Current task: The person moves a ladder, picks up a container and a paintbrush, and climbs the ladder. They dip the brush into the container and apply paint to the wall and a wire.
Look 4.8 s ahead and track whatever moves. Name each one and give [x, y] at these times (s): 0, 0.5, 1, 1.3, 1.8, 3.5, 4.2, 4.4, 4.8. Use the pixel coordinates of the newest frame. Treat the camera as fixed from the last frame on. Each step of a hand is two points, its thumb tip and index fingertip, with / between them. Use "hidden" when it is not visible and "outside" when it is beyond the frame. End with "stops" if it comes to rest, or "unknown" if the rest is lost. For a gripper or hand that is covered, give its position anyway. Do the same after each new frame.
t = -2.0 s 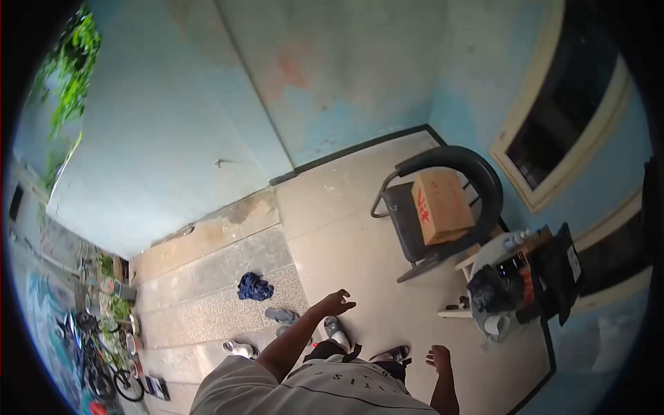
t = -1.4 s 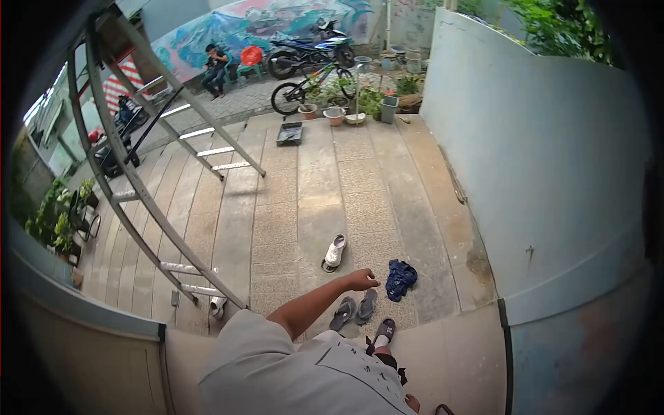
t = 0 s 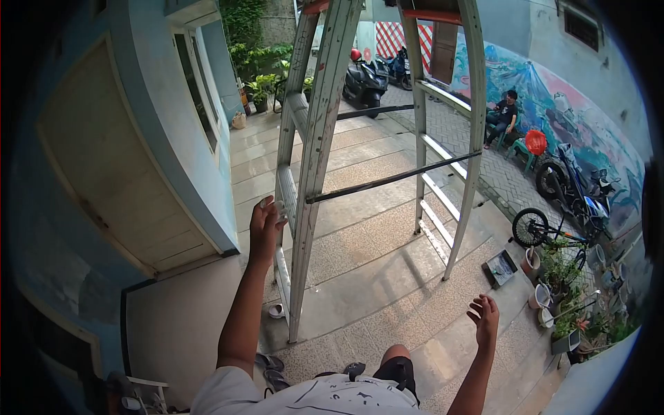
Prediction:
aluminium folding stepladder: [368, 161] [384, 127] [367, 116] [364, 115] [367, 124] outside hidden hidden hidden
left hand: [274, 207]/[272, 198] [300, 123]/[301, 122] [295, 116]/[296, 122] [304, 114]/[301, 120] [316, 119]/[303, 122] unknown
right hand: [485, 298]/[480, 295] [494, 113]/[479, 110] [463, 96]/[444, 94] [457, 89]/[438, 87] [462, 82]/[443, 80] [607, 205]/[595, 216] unknown

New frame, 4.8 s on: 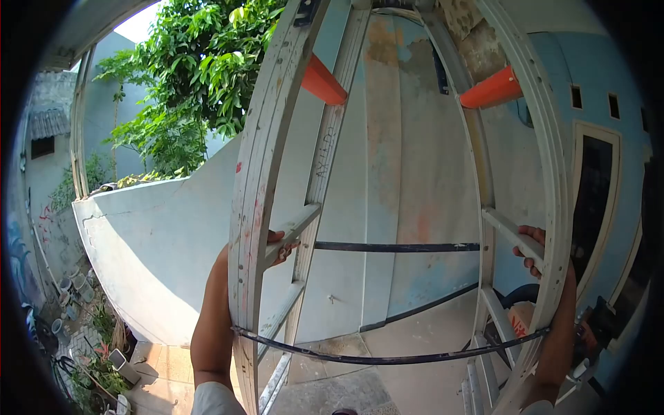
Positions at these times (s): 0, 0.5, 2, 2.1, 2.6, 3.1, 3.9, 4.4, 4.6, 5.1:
aluminium folding stepladder: [394, 233] [344, 210] [352, 233] [353, 224] [351, 195] [349, 203] [558, 322] stops
left hand: [278, 233]/[284, 235] [253, 237]/[257, 242] [267, 235]/[263, 240] [266, 236]/[261, 241] [268, 240]/[261, 245] [273, 228]/[266, 239] [319, 249]/[308, 246] [427, 354]/[413, 345] [494, 409]/[485, 398] unknown
right hand: [541, 226]/[524, 228] [466, 203]/[453, 208] [468, 210]/[450, 214] [466, 210]/[451, 215] [465, 211]/[450, 215] [467, 210]/[452, 214] [503, 274]/[494, 275] unknown

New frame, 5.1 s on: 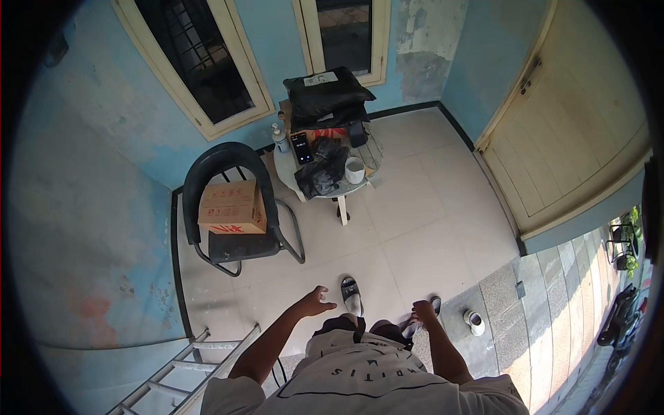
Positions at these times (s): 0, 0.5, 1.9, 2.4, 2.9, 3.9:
cut plastic paint container: [354, 169] [354, 169] [354, 175] [315, 240] [257, 317] [125, 340]
paintbrush with orange-tipped handle: [369, 172] [369, 172] [386, 180] [349, 198] [251, 270] [131, 299]
left hand: [336, 305]/[322, 286] [370, 193]/[338, 181] [365, 174]/[342, 174] [332, 231]/[302, 241] [275, 307]/[243, 316] [129, 330]/[122, 344]
right hand: [414, 301]/[410, 304] [391, 182]/[395, 181] [380, 170]/[388, 174] [350, 190]/[352, 191] [252, 260]/[251, 265] [123, 290]/[128, 295]

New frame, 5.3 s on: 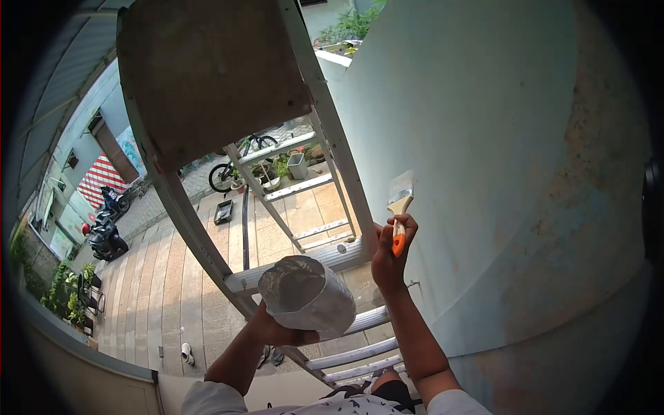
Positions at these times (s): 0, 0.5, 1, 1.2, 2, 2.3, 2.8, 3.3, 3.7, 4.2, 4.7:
cut plastic paint container: [306, 297] [281, 274] [265, 259] [266, 259] [327, 179] [310, 40] outside outside outside [232, 24] [233, 43]
paintbrush with orange-tipped handle: [399, 211] [396, 212] [393, 213] [393, 212] [382, 224] [387, 228] [398, 237] [403, 244] [380, 163] [333, 43] [350, 18]
left hand: [314, 342]/[313, 292] [296, 319]/[284, 254] [269, 306]/[277, 241] [268, 309]/[275, 239] [322, 232]/[349, 149] [286, 58]/[326, 32] [218, 24]/outside [186, 19]/[256, 0] [189, 11]/outside [191, 40]/[249, 26] [198, 69]/[249, 42]
right hand: [390, 228]/[395, 218] [386, 225]/[389, 222] [387, 226]/[393, 222] [389, 225]/[392, 221] [380, 234]/[380, 237] [380, 234]/[380, 236] [385, 232]/[388, 227] [391, 235]/[398, 229] [416, 174]/[420, 176] [321, 40]/[319, 42] [313, 21]/[318, 36]

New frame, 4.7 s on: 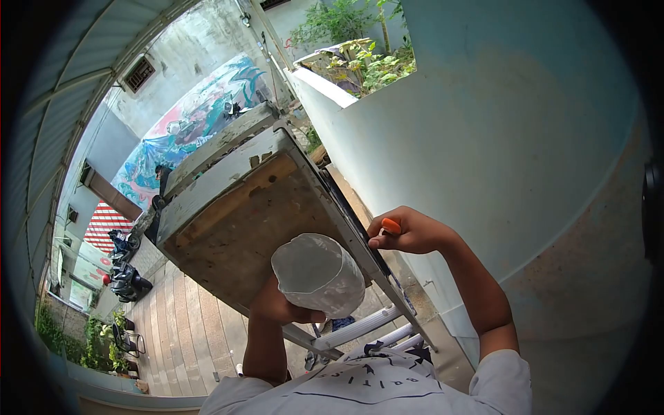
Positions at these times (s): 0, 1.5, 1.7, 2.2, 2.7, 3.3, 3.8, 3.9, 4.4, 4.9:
cut plastic paint container: [316, 274] [281, 298] [287, 306] [271, 313] [262, 324] [320, 321] [342, 321] [347, 319] [361, 325] [470, 270]
paintbrush with orange-tipped handle: [390, 225] [361, 140] [383, 146] [385, 248] [360, 300] [342, 367] [360, 364] [365, 361] [388, 355] [458, 322]
left hand: [323, 322]/[322, 260] [293, 343]/[282, 284] [298, 348]/[286, 292] [277, 356]/[270, 293] [266, 364]/[264, 301] [320, 367]/[290, 297] [338, 364]/[303, 297] [341, 363]/[308, 296] [335, 372]/[301, 297] [206, 236]/[193, 222]
right hand: [368, 246]/[367, 238] [296, 107]/[310, 121] [331, 96]/[336, 110] [354, 195]/[359, 177] [334, 274]/[354, 226] [317, 368]/[349, 290] [341, 359]/[362, 292] [346, 355]/[370, 291] [374, 357]/[405, 283] [474, 293]/[487, 271]

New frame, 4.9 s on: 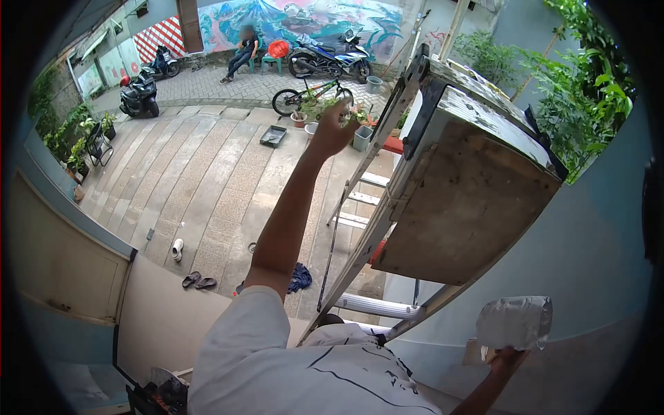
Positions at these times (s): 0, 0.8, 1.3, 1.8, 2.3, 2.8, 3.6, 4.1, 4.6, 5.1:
cut plastic paint container: [515, 323] [517, 319] [518, 318] [519, 319] [513, 319] [507, 318] [505, 314] [507, 324] [508, 334] [502, 339]
left hand: [358, 124]/[352, 100] [381, 138]/[375, 132] [376, 129]/[390, 139] [387, 120]/[400, 134] [401, 104]/[408, 123] [400, 105]/[410, 124] [389, 110]/[396, 120] [570, 175]/[568, 128] [550, 153]/[547, 144] [521, 138]/[520, 125]
right hand: [508, 339]/[521, 331] [516, 330]/[527, 328] [515, 328]/[526, 324] [516, 332]/[526, 326] [509, 331]/[519, 324] [513, 326]/[519, 321] [491, 332]/[510, 314] [492, 342]/[513, 310] [490, 350]/[518, 322] [481, 359]/[513, 326]

